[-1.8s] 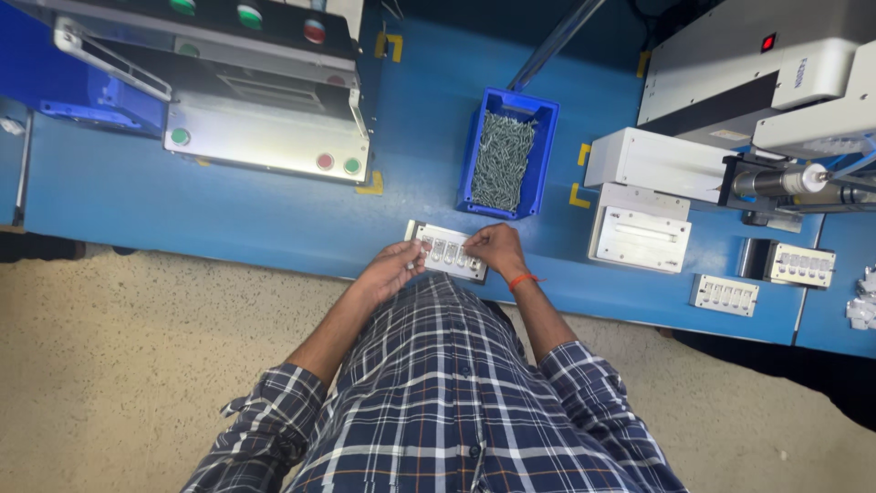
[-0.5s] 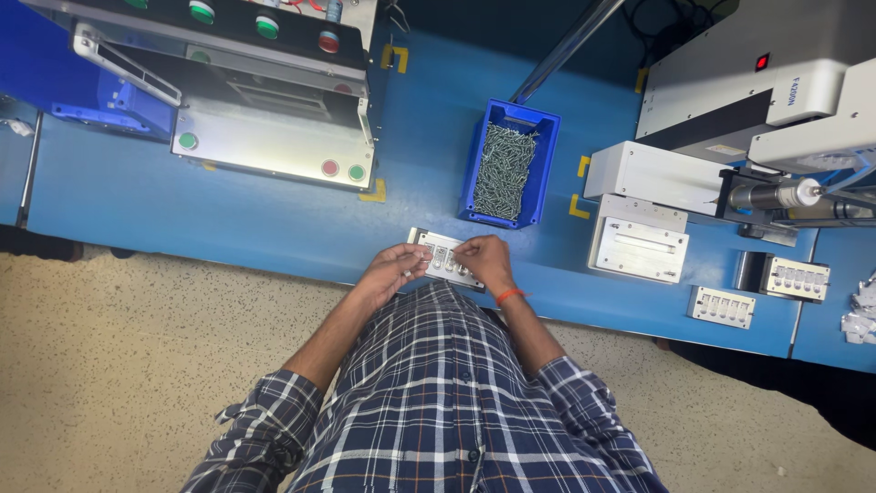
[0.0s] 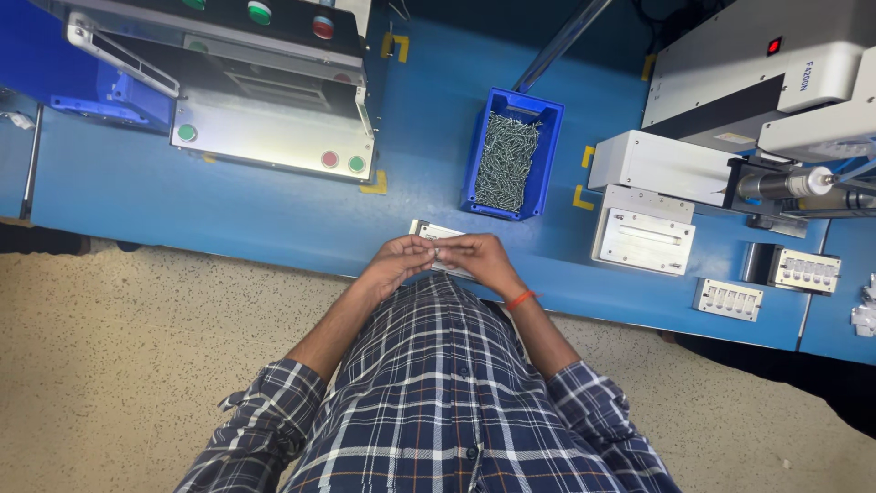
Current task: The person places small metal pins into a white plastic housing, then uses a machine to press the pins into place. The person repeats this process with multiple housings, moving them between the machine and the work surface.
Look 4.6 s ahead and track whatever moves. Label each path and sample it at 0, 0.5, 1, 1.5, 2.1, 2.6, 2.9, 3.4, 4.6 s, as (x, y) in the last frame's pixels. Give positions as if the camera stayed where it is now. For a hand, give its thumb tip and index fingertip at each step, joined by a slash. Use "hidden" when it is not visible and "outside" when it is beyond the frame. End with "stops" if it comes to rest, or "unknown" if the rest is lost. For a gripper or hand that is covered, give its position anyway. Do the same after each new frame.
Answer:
left hand: (432, 253)/(433, 247) (414, 250)/(426, 239) (400, 245)/(410, 233) (400, 239)/(410, 223) (356, 222)/(367, 210) (47, 102)/(41, 99) (284, 195)/(279, 190) (395, 244)/(400, 232) (448, 254)/(446, 240)
right hand: (441, 254)/(436, 242) (451, 249)/(451, 241) (440, 242)/(442, 237) (415, 253)/(419, 231) (434, 245)/(433, 234) (445, 242)/(442, 234) (435, 240)/(435, 235) (429, 240)/(431, 234) (475, 252)/(484, 235)

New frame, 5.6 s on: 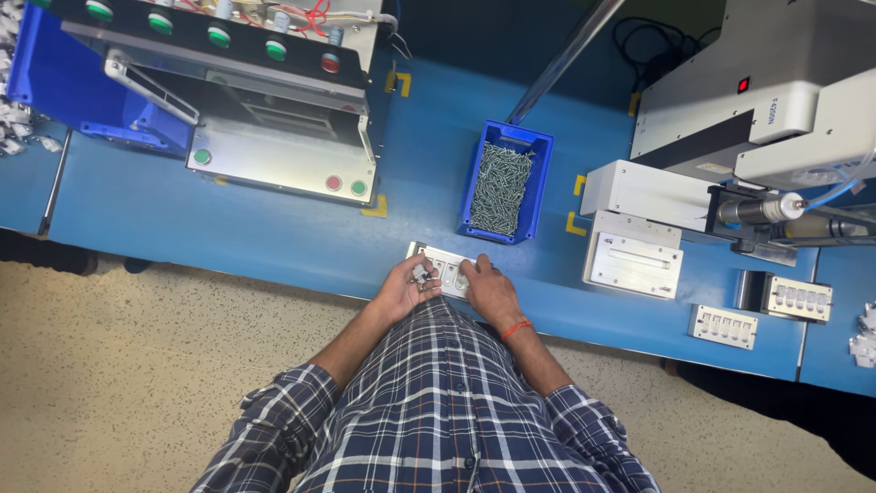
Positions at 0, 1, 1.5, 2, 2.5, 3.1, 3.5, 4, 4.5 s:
five-slot metal fixture plate: (453, 274) (453, 274) (453, 274) (443, 266) (466, 291) (643, 313) (668, 322) (715, 326) (718, 323)
five-slot metal fixture plate: (723, 326) (723, 326) (723, 326) (723, 326) (723, 326) (723, 326) (738, 332) (786, 337) (787, 336)
handful of white plastic housings: (422, 275) (391, 249) (76, 195) hidden hidden hidden hidden hidden hidden
left hand: (421, 252)/(429, 266) (381, 227)/(402, 230) (22, 182)/(44, 156) (324, 208)/(329, 203) (402, 254)/(398, 231) (437, 277)/(401, 236) (441, 275)/(403, 234) (439, 273)/(401, 234) (448, 276)/(406, 233)
right hand: (472, 289)/(466, 269) (399, 271)/(387, 239) (426, 274)/(425, 249) (427, 293)/(438, 245) (463, 308)/(464, 268) (640, 326)/(634, 292) (670, 337)/(663, 301) (723, 341)/(712, 304) (814, 301)/(803, 302)

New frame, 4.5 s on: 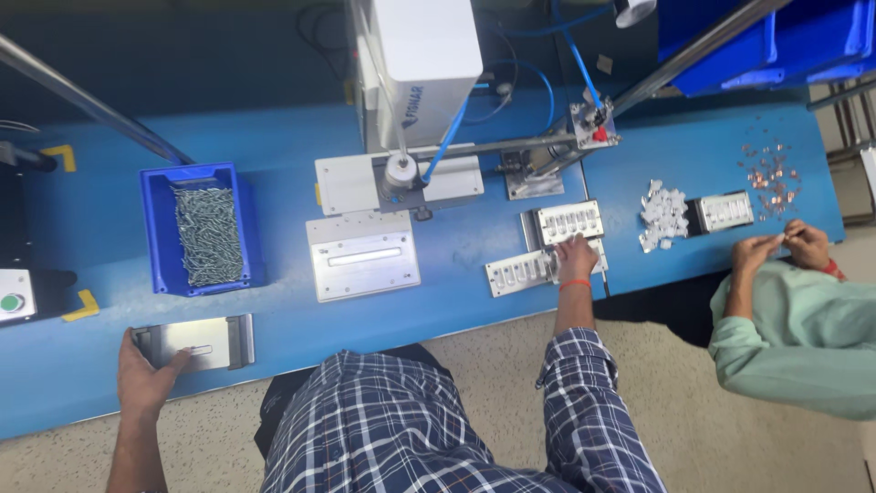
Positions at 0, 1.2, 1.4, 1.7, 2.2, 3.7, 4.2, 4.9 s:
fixture plate loaded with white housings: (569, 222) (364, 259) stops
left hand: (195, 345)/(120, 319) (203, 350)/(111, 318) (203, 352)/(113, 320) (202, 353)/(113, 320) (190, 381)/(97, 418) (176, 386)/(181, 390) (238, 348)/(208, 301) (245, 354)/(229, 295)
right hand: (579, 219)/(574, 223) (373, 267)/(379, 256) (387, 269)/(385, 262) (467, 267)/(483, 257) (447, 92)/(444, 74) unknown

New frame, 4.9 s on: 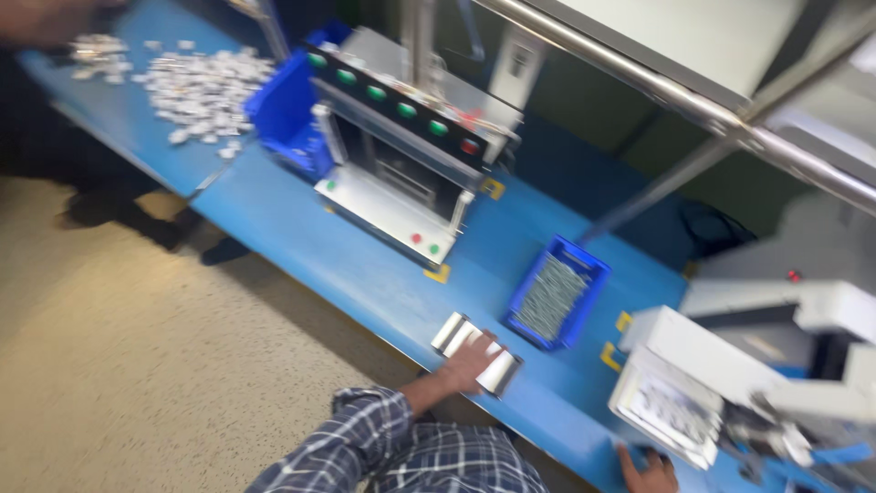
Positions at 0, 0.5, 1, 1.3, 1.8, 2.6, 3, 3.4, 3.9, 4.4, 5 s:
handful of small metal pins: hidden hidden hidden hidden (559, 293) (557, 305) (555, 308) (546, 305) (549, 307) (553, 310) (566, 343)
left hand: (482, 394)/(509, 345) (480, 388)/(506, 347) (532, 344)/(545, 322) (554, 311)/(567, 278) (562, 294)/(574, 281) (563, 288)/(568, 285) (569, 303)/(575, 299) (566, 303)/(565, 300) (568, 302)/(566, 301) (565, 304)/(568, 299) (577, 333)/(580, 331)
right hand: (614, 424)/(647, 424) (634, 453)/(656, 447) (642, 452)/(662, 447) (645, 456)/(662, 440) (637, 463)/(655, 448) (625, 458)/(651, 446) (611, 460)/(652, 445) (605, 458)/(650, 445) (600, 457)/(649, 444) (601, 462)/(649, 445) (627, 490)/(621, 477)

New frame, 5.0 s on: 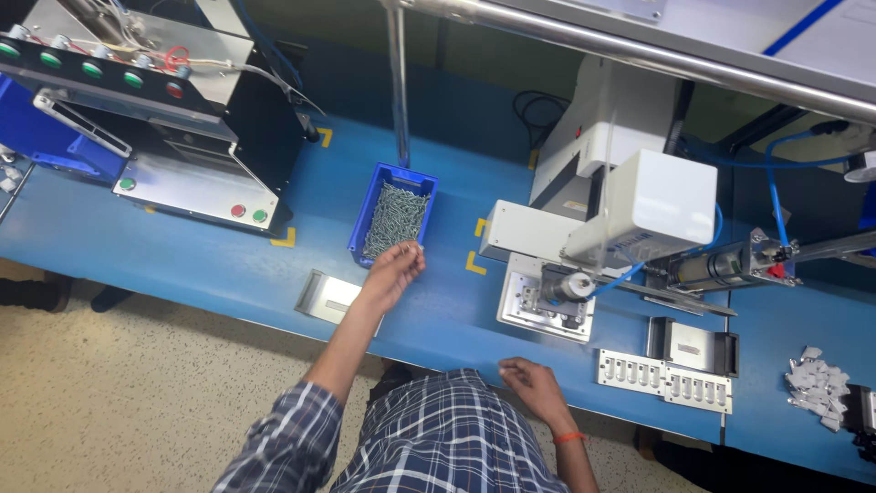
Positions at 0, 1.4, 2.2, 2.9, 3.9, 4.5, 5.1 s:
handful of small metal pins: (408, 259) (524, 344) (515, 339) (485, 337) (469, 327) (468, 326) (480, 325)
left hand: (414, 245)/(419, 243) (536, 351)/(539, 346) (526, 343)/(532, 338) (497, 340)/(501, 335) (480, 330)/(484, 325) (482, 332)/(484, 324) (490, 330)/(495, 322)
right hand: (503, 370)/(501, 361) (548, 357)/(541, 352) (606, 335)/(606, 333) (567, 311)/(574, 307) (545, 303)/(553, 303) (543, 302)/(554, 299) (505, 332)/(507, 323)

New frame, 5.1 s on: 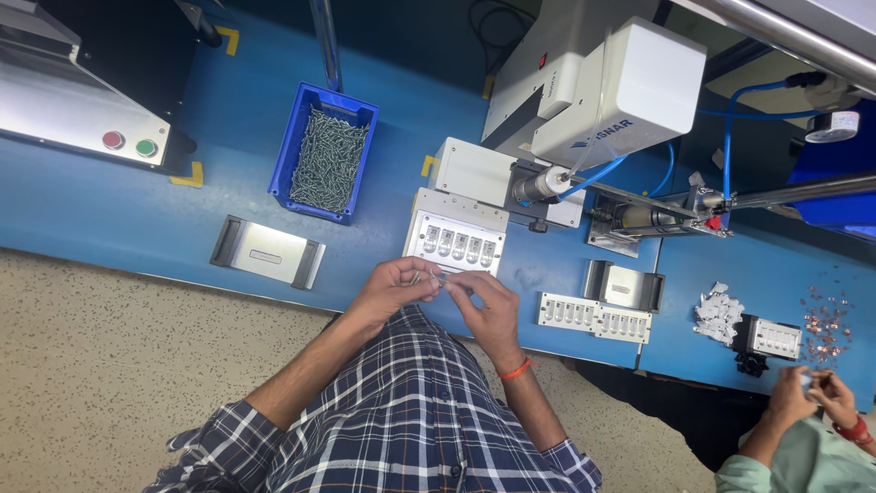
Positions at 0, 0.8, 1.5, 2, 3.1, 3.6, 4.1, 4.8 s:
handful of small metal pins: (423, 278) (416, 270) (415, 272) (427, 278) hidden hidden hidden (395, 282)
left hand: (434, 283)/(440, 273) (435, 275)/(435, 269) (431, 273)/(433, 271) (435, 275)/(439, 277) (425, 259)/(434, 254) (429, 244)/(435, 235) (401, 240)/(416, 230) (400, 283)/(406, 268)
right hand: (450, 286)/(452, 277) (476, 260)/(479, 258) (474, 246)/(481, 243) (443, 286)/(444, 273) (465, 234)/(475, 229) unknown

